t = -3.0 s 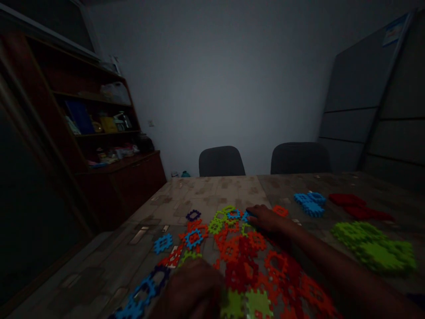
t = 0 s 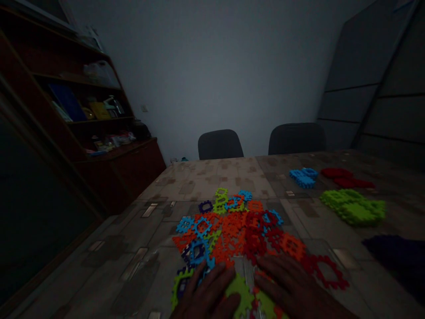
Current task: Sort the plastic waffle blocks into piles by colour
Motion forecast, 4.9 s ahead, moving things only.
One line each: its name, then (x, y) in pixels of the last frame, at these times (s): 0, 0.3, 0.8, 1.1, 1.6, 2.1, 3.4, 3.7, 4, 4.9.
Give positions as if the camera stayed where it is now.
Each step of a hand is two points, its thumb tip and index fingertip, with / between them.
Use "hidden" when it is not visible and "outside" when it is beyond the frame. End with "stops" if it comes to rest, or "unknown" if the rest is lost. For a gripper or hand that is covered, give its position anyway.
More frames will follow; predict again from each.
solid lime green waffle block: hidden (236, 293) (237, 285) (234, 284) (235, 284) (225, 265) (158, 296) (159, 291) hidden hidden
solid lime green waffle block: (266, 305) (263, 288) (258, 276) (262, 277) (264, 281) (265, 280) (275, 313) stops
lime green frame block: hidden (175, 281) (175, 285) (175, 285) (175, 285) (175, 285) (174, 289) (174, 282) (198, 279) outside
right hand: outside/(254, 282) (276, 284)/(259, 253) (268, 297)/(247, 263) (276, 293)/(253, 256) (278, 274)/(253, 250) (285, 299)/(248, 257) (303, 309)/(277, 271) (300, 285)/(272, 261) (297, 287)/(275, 259) outside/(284, 284)

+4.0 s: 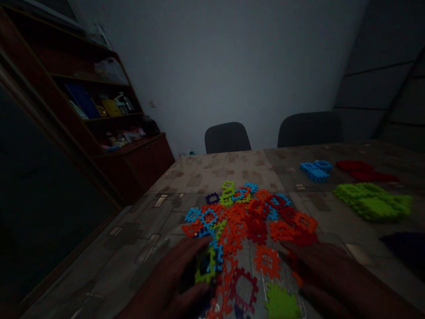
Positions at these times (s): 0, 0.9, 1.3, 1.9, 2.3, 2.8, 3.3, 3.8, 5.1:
lime green frame block: (206, 264) (296, 312) hidden hidden hidden hidden hidden hidden hidden
lime green frame block: hidden hidden hidden hidden hidden (245, 204) (249, 208) (269, 210) (278, 307)
left hand: (200, 281)/(205, 242) (295, 311)/(294, 288) unknown
right hand: (305, 278)/(283, 251) (337, 312)/(292, 275) unknown

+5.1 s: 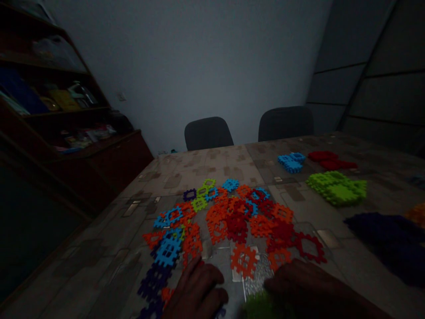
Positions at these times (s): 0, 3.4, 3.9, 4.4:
right hand: (276, 293)/(265, 296) (237, 196)/(233, 196) (206, 188)/(203, 182) (207, 186)/(204, 178)

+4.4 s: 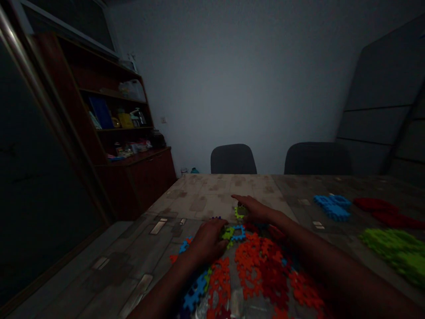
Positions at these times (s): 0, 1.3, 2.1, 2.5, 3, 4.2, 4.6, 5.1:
lime green frame block: (240, 212) (311, 296) (314, 300) (314, 301) outside outside outside hidden
lime green round-hole block: (228, 234) (231, 236) (249, 253) (260, 269) (288, 313) outside outside outside
left hand: (223, 244)/(228, 228) (231, 244)/(232, 227) (252, 263)/(255, 231) (259, 285)/(269, 244) outside/(300, 276) outside outside/(317, 318) outside/(303, 294)
right hand: (234, 216)/(230, 206) (318, 310)/(278, 277) outside/(297, 268) outside/(296, 279) outside/(320, 291) outside outside outside

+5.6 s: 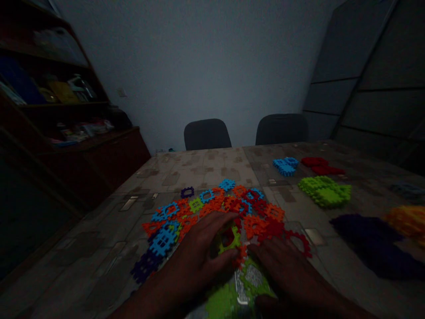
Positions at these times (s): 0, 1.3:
right hand: (265, 298)/(244, 249) (274, 290)/(270, 299)

